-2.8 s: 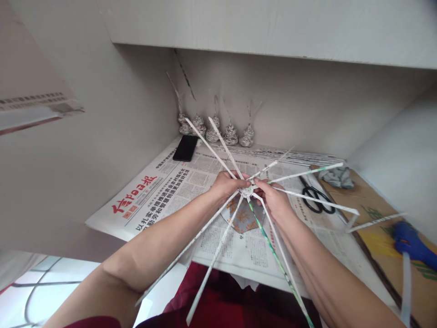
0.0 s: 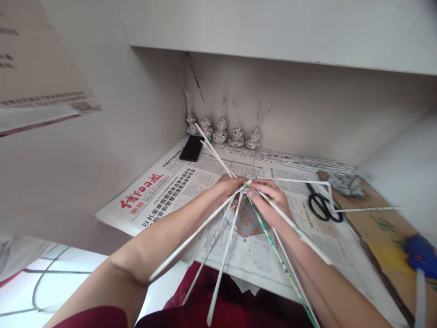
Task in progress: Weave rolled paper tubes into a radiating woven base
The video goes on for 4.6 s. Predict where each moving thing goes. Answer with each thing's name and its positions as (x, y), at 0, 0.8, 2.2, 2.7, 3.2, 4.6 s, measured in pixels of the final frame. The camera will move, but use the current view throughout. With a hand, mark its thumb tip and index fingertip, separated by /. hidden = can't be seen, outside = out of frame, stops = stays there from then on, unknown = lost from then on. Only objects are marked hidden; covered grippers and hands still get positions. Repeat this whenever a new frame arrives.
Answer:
woven paper-tube base with radiating spokes: (247, 186) (247, 187) (249, 191) (251, 193) (244, 202) (243, 193)
right hand: (251, 190)/(248, 183) (257, 188)/(254, 186) (256, 184)/(256, 185) (256, 185)/(257, 186) (250, 194)/(250, 193) (260, 177)/(261, 180)

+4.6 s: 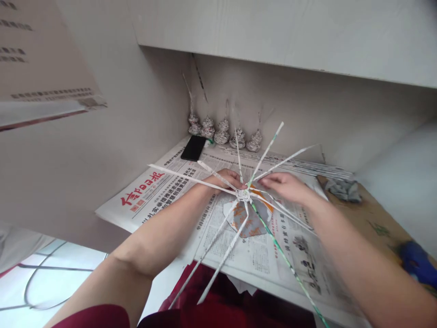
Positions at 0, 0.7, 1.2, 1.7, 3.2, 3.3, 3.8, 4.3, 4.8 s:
left hand: (250, 190)/(240, 186) (253, 190)/(244, 188) (257, 190)/(250, 186) (254, 191)/(250, 186) (253, 189)/(249, 183) (252, 189)/(249, 181) (248, 188)/(248, 186) (248, 182)/(246, 179) (248, 183)/(245, 178)
right hand: (261, 179)/(261, 181) (250, 186)/(252, 189) (255, 185)/(257, 187) (254, 185)/(253, 190) (254, 193)/(255, 196) (254, 192)/(254, 195) (248, 192)/(250, 193) (252, 187)/(252, 193) (260, 179)/(260, 191)

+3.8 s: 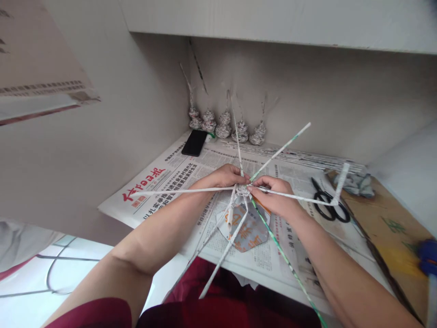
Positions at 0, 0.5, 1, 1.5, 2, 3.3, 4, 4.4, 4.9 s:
woven paper-tube base with radiating spokes: (242, 190) (244, 184) (241, 183) (241, 181) (236, 174) (248, 178) (245, 182) (243, 184) (246, 189)
left hand: (251, 183)/(250, 181) (251, 177)/(249, 173) (250, 178)/(247, 173) (247, 176)/(244, 171) (241, 170)/(240, 164) (255, 171)/(250, 165) (252, 176)/(248, 170) (251, 179)/(248, 173) (252, 185)/(250, 177)
right hand: (251, 187)/(253, 188) (255, 182)/(255, 188) (263, 174)/(264, 186) (327, 160)/(308, 167) (321, 156)/(325, 163) (254, 177)/(256, 175) (253, 177)/(253, 179) (248, 187)/(251, 183) (257, 177)/(256, 179)

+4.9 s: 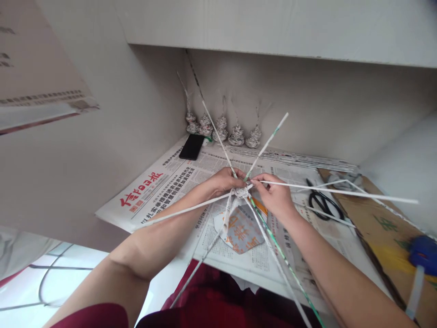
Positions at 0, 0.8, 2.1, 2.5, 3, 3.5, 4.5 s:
woven paper-tube base with radiating spokes: (242, 191) (247, 195) (249, 181) (252, 184) (254, 187) (256, 193) (252, 195)
left hand: (248, 187)/(246, 179) (255, 191)/(252, 185) (252, 174)/(244, 168) (253, 177)/(248, 172) (254, 180)/(250, 176) (248, 171)/(249, 171) (252, 183)/(247, 179)
right hand: (253, 180)/(252, 181) (257, 177)/(254, 178) (254, 175)/(254, 179) (254, 176)/(256, 175) (253, 177)/(259, 180) (252, 185)/(258, 188) (249, 187)/(255, 187)

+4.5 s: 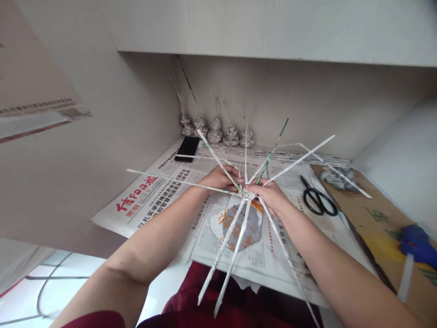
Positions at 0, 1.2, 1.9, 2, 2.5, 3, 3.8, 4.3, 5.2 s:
left hand: (247, 182)/(242, 179) (251, 186)/(246, 182) (247, 184)/(246, 181) (246, 183)/(244, 181) (245, 186)/(252, 184) (247, 179)/(246, 178) stops
right hand: (244, 186)/(250, 186) (246, 184)/(251, 185) (247, 184)/(251, 184) (247, 183)/(250, 185) (251, 179)/(251, 184) (253, 179)/(251, 180) (248, 182)/(250, 183) (248, 183)/(251, 182) (244, 184)/(247, 182)

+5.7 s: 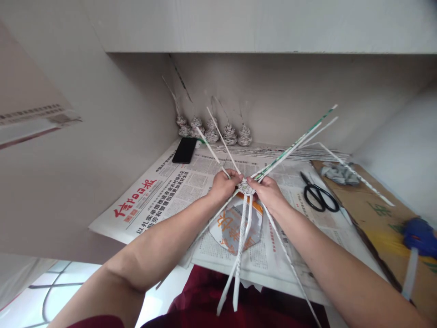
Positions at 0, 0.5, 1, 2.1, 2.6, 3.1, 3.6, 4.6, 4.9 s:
left hand: (246, 176)/(240, 179) (250, 175)/(244, 179) (246, 177)/(241, 181) (251, 185)/(245, 179) (251, 184)/(246, 182) (249, 183)/(242, 181) (247, 182)/(241, 183) stops

